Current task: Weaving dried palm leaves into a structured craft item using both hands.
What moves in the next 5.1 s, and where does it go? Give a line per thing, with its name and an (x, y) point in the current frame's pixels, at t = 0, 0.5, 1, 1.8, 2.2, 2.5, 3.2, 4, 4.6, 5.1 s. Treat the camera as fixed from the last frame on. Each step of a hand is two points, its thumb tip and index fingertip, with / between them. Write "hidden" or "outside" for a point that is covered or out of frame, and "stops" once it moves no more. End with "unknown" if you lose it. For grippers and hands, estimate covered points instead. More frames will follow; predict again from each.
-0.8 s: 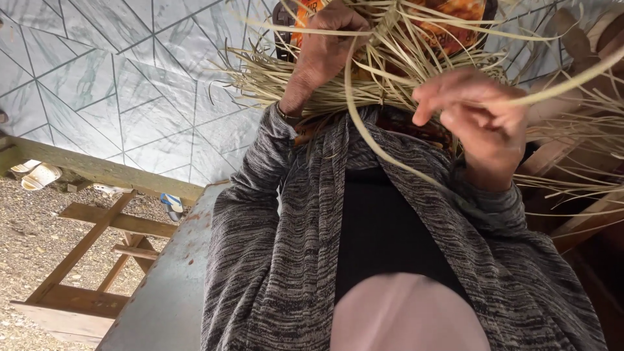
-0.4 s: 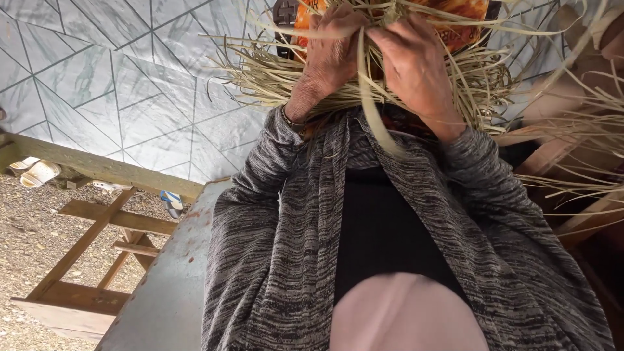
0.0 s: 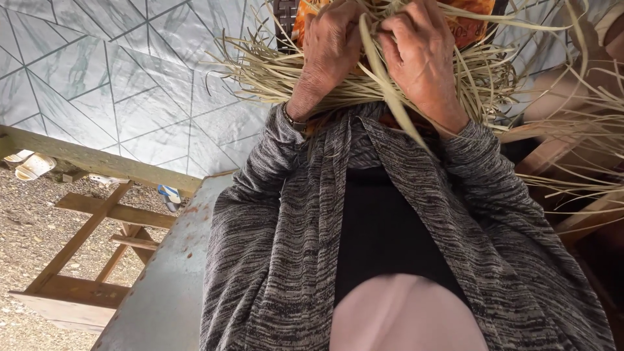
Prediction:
woven palm leaf piece with loose strands: (374, 14) (381, 17) (386, 17) (388, 18) (393, 5) (394, 11) (397, 13) (393, 7) (397, 12) (399, 10)
left hand: (361, 24)/(358, 30) (362, 28)/(365, 31) (364, 23)/(373, 25) (378, 11)/(369, 22) (382, 22)/(377, 26) (380, 26)/(384, 28) (387, 32)/(383, 35) (383, 34)/(382, 34) (387, 22)/(384, 30) (382, 22)/(384, 28)
right hand: (379, 30)/(391, 28) (386, 24)/(395, 36) (398, 25)/(403, 27) (398, 34)/(398, 37) (392, 43)/(392, 41) (396, 44)/(398, 46) unknown

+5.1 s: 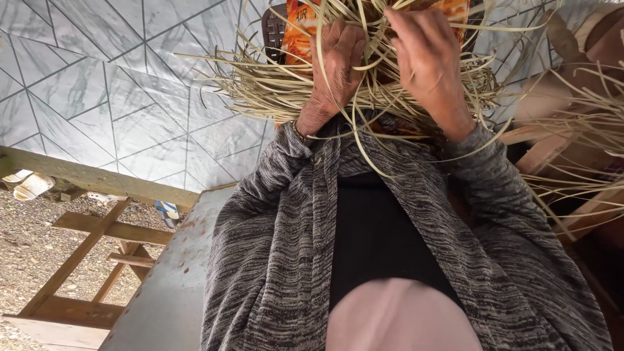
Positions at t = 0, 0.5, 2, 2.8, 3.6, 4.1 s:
left hand: (359, 39)/(362, 45) (366, 42)/(368, 43) (372, 42)/(371, 46) (375, 43)/(374, 41) (374, 45)/(365, 44) (377, 35)/(370, 29)
right hand: (400, 36)/(392, 10) (377, 38)/(376, 45) (383, 61)/(394, 67) outside (468, 112)/(463, 130) (385, 39)/(379, 26)

